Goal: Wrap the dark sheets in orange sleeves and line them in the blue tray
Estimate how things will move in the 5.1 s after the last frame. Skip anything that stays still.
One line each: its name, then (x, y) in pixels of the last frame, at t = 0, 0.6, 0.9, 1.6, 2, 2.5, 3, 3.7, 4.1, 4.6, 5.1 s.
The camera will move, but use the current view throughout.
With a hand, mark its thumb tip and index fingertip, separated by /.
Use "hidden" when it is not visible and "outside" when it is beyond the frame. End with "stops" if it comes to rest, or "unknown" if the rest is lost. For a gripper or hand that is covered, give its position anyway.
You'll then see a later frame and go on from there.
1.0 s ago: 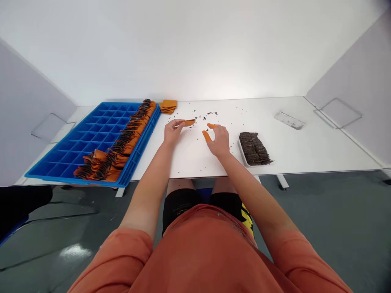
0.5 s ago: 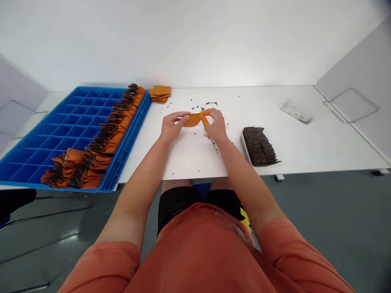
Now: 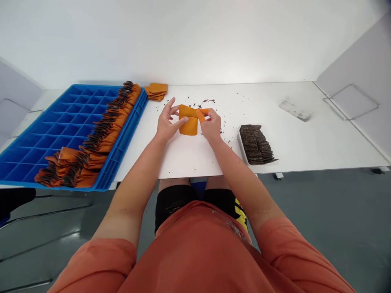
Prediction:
orange foil-lined sleeve: (188, 112) (187, 112) (190, 117) (185, 120) (192, 125) (194, 125) (193, 128) (187, 120) (184, 119) (185, 117) (188, 117)
orange foil-lined sleeve: (189, 127) (187, 139) stops
left hand: (188, 119)/(176, 99) (186, 115)/(182, 106) (201, 132)/(191, 103) (196, 127)/(186, 113) (200, 132)/(193, 111) (202, 135)/(196, 119) unknown
right hand: (197, 110)/(197, 113) (192, 113)/(194, 113) (182, 120)/(198, 123) (185, 122)/(191, 123) (190, 130)/(191, 125) (193, 126)/(198, 128) (193, 133)/(193, 125) (196, 116)/(196, 119) (211, 144)/(203, 141) (266, 124)/(265, 120) (263, 131)/(256, 127)

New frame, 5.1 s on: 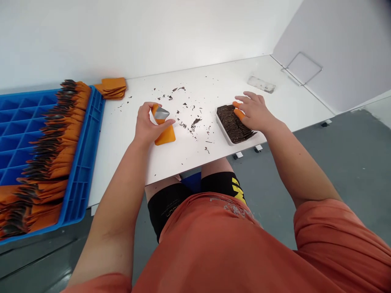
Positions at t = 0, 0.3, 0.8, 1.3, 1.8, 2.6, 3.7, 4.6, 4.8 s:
orange foil-lined sleeve: (159, 113) (159, 113) (162, 116) (165, 117) (153, 111) (160, 118) (154, 118) (127, 123) (122, 123)
dark brown sheet: hidden hidden (237, 113) (228, 79) (164, 108) (164, 117) (156, 117) (128, 121) (120, 120)
left hand: (172, 123)/(159, 110) (172, 123)/(159, 110) (174, 126)/(162, 112) (177, 128)/(164, 114) (176, 122)/(151, 103) (174, 127)/(159, 108) (164, 110)/(147, 103) (147, 117)/(126, 116) (143, 115)/(121, 116)
right hand: (238, 111)/(231, 110) (238, 112)/(234, 110) (236, 111)/(239, 111) (238, 82)/(235, 80) (174, 112)/(175, 113) (167, 123)/(168, 123) (163, 127)/(168, 114) (171, 121)/(163, 116) (170, 120)/(162, 117)

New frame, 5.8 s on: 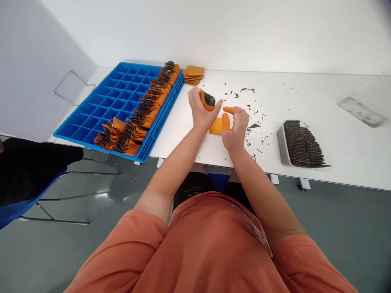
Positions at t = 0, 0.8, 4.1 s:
orange foil-lined sleeve: (207, 101) (225, 108) hidden
dark brown sheet: (209, 99) (226, 108) hidden
left hand: (225, 105)/(209, 95) (231, 118)/(229, 105) unknown
right hand: (226, 115)/(225, 112) (235, 116)/(230, 111) (211, 123)/(211, 130)

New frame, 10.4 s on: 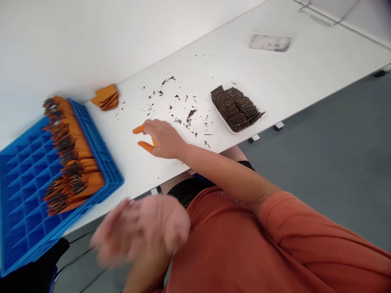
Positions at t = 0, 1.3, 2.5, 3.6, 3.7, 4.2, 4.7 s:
orange foil-lined sleeve: hidden (162, 135) (153, 119) (153, 128) (152, 129) (145, 126) (138, 123)
left hand: (185, 161)/(173, 144) (167, 141)/(160, 132) (133, 119)/(131, 111) (171, 133)/(157, 119) (170, 132)/(160, 122) (157, 124)/(141, 120) (145, 121)/(130, 114)
right hand: (138, 141)/(136, 136) (164, 117)/(163, 102) unknown

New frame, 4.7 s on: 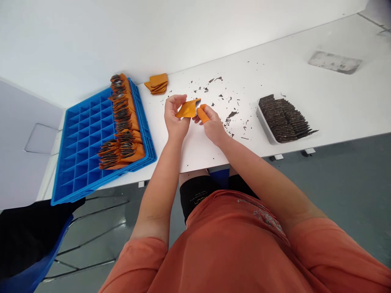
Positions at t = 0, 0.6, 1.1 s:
orange foil-lined sleeve: (188, 109) (189, 105) (199, 119)
left hand: (196, 109)/(182, 100) (177, 103)/(177, 98) (191, 108)/(193, 105)
right hand: (192, 105)/(194, 116) (195, 110)/(197, 111) (195, 124)/(198, 117)

